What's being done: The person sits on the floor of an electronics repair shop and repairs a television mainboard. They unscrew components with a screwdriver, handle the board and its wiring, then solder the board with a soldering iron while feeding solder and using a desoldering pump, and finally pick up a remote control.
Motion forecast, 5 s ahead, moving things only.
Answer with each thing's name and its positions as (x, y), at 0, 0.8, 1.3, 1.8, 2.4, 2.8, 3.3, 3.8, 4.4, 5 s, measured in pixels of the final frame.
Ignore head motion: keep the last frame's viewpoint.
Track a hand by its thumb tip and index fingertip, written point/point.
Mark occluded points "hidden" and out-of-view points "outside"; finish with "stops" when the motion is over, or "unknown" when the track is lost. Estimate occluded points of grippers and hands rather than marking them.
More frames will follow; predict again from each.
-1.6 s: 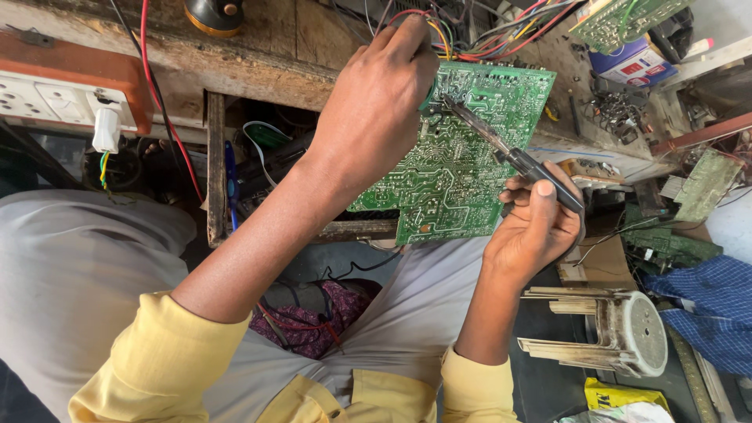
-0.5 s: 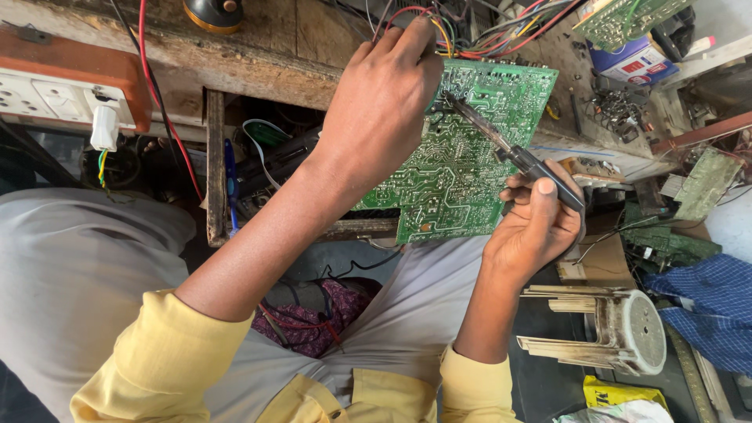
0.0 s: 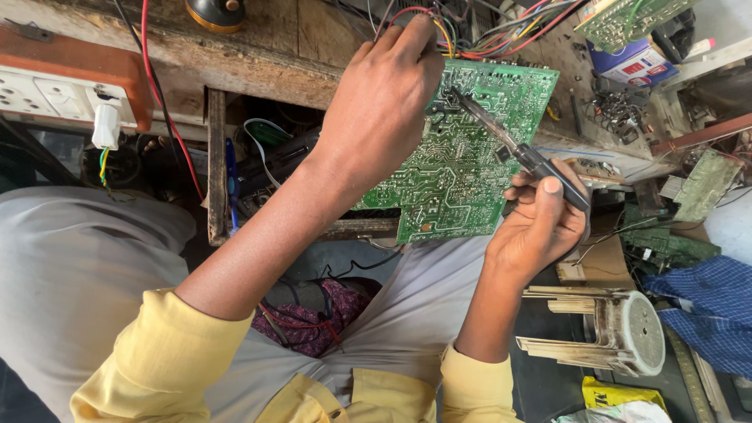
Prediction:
right hand: (555, 182)/(558, 164) (550, 183)/(554, 164) (548, 184)/(553, 165) (555, 187)/(561, 167) (542, 191)/(555, 171) (532, 196)/(552, 177) (539, 195)/(555, 174) (548, 198)/(561, 178) (545, 193)/(559, 173) (544, 192)/(559, 173)

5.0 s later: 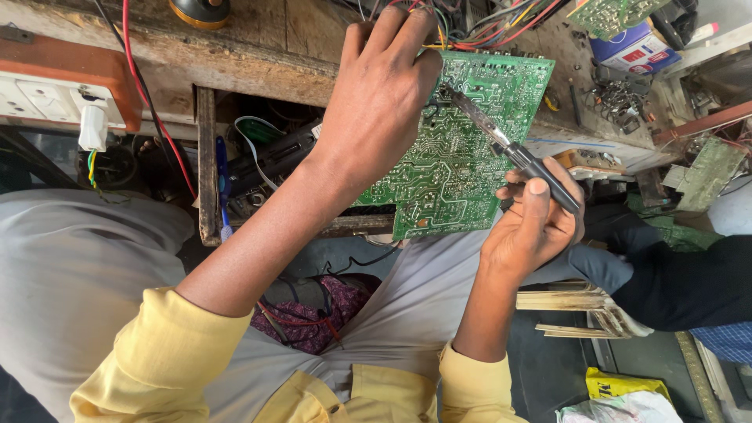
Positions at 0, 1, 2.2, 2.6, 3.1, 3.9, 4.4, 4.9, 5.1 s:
black-handled soldering iron: (515, 153) (523, 158) (504, 143) stops
green solder wire spool: hidden (406, 65) (327, 281) stops
left hand: (409, 87)/(418, 76) (383, 76)/(402, 51) (343, 275)/(344, 266) (338, 270)/(336, 262) (337, 272)/(337, 263) (344, 274)/(340, 265) stops
right hand: (539, 186)/(554, 165) (548, 191)/(561, 170) (527, 167)/(534, 147) (528, 166)/(534, 145) (531, 168)/(538, 148) (530, 171)/(538, 151) (532, 171)/(539, 150) (529, 174)/(542, 153) (531, 174)/(544, 153)

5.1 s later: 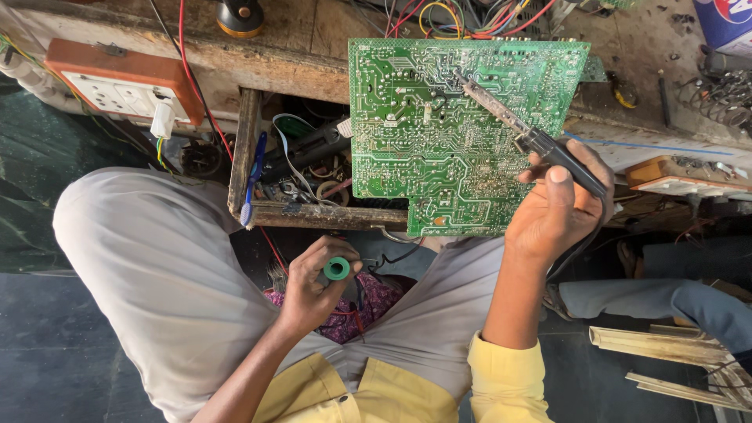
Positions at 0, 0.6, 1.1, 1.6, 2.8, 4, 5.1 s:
black-handled soldering iron: (533, 139) (531, 138) (532, 139) (539, 137) (527, 139) (516, 151) (515, 150)
green solder wire spool: (337, 269) (338, 268) (337, 269) (338, 270) (339, 274) (408, 69) (420, 66)
left hand: (357, 268)/(353, 259) (358, 267)/(355, 259) (354, 269)/(355, 261) (355, 271)/(355, 262) (359, 272)/(356, 262) (401, 80)/(421, 47) (396, 82)/(428, 37)
right hand: (560, 171)/(581, 148) (556, 169)/(577, 146) (556, 170)/(579, 147) (563, 172)/(584, 148) (549, 170)/(573, 149) (527, 183)/(549, 166) (528, 183)/(553, 165)

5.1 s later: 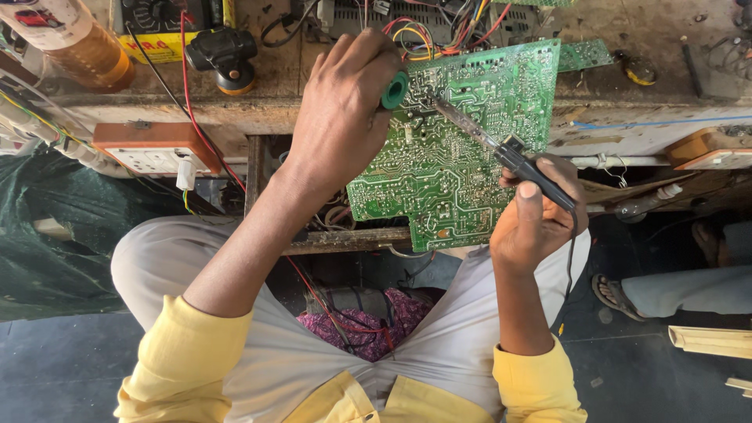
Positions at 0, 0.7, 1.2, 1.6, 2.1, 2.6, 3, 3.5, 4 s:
black-handled soldering iron: (506, 155) (529, 157) (536, 155) (537, 155) (522, 151) (523, 150) (530, 151) (536, 153) (541, 153)
green solder wire spool: (394, 90) (292, 115) (308, 218) stops
left hand: (375, 109)/(395, 63) (317, 112)/(305, 108) (330, 210)/(323, 201) stops
right hand: (524, 187)/(549, 165) (551, 191)/(572, 173) (559, 190)/(578, 168) (562, 189)/(580, 167) (541, 187)/(563, 162) (544, 183)/(564, 160) (551, 184)/(572, 161) (560, 186)/(581, 165) (565, 185)/(583, 165)

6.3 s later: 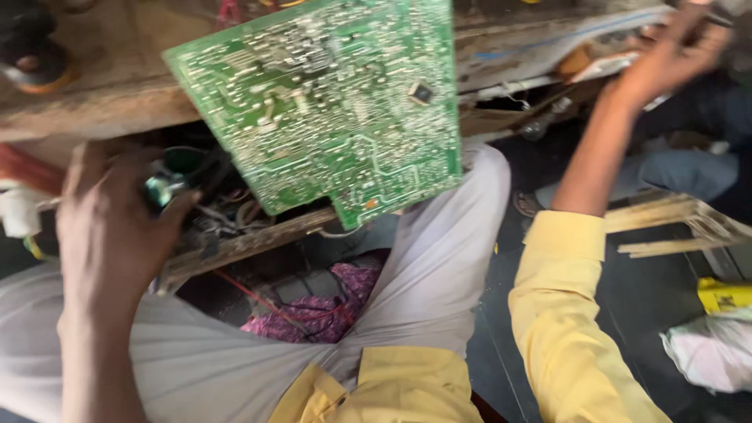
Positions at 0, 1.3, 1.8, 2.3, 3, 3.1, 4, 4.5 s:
green solder wire spool: (165, 188) hidden hidden hidden hidden hidden (143, 196) (143, 196)
large green TV mainboard: (335, 106) (328, 229) (306, 171) stops
thin black power cord: hidden hidden hidden hidden hidden hidden (333, 367) (381, 374)
right hand: outside (437, 186)/(440, 190) (497, 207)/(494, 214) (478, 237)/(472, 243) (446, 263)/(443, 265) (494, 244)/(490, 245) (359, 407)/(359, 393) (422, 295)/(372, 271)

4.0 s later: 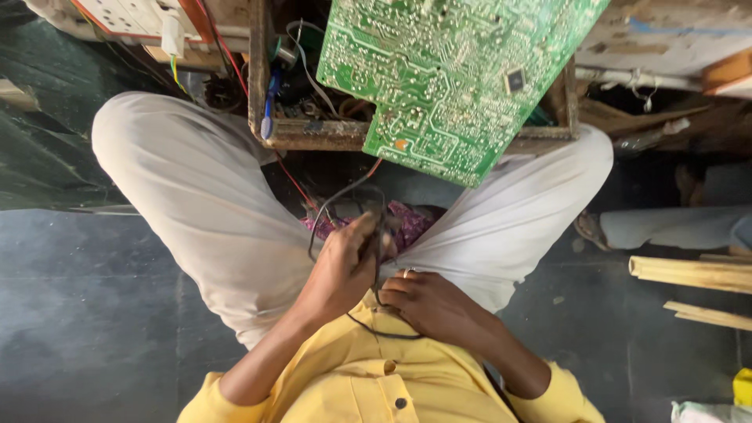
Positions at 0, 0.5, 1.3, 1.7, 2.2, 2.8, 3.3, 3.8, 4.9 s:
thin black power cord: (374, 276) (421, 291) (434, 293) (389, 307) (369, 321) (365, 327) (351, 301) (292, 240) (300, 223)
left hand: (385, 239)/(398, 223) (404, 344)/(403, 339) (406, 347)/(406, 332) (311, 370)/(313, 360) (263, 232)/(275, 215) (351, 222)/(363, 212) (226, 189)/(229, 173) (95, 157)/(90, 126) (139, 59)/(127, 42)
right hand: (387, 316)/(390, 305) (489, 233)/(444, 200) (400, 308)/(383, 280) (507, 208)/(470, 195) (479, 242)/(464, 247) (516, 397)/(512, 381) (528, 293)/(511, 263) (481, 243)/(478, 202) (458, 222)/(446, 200)

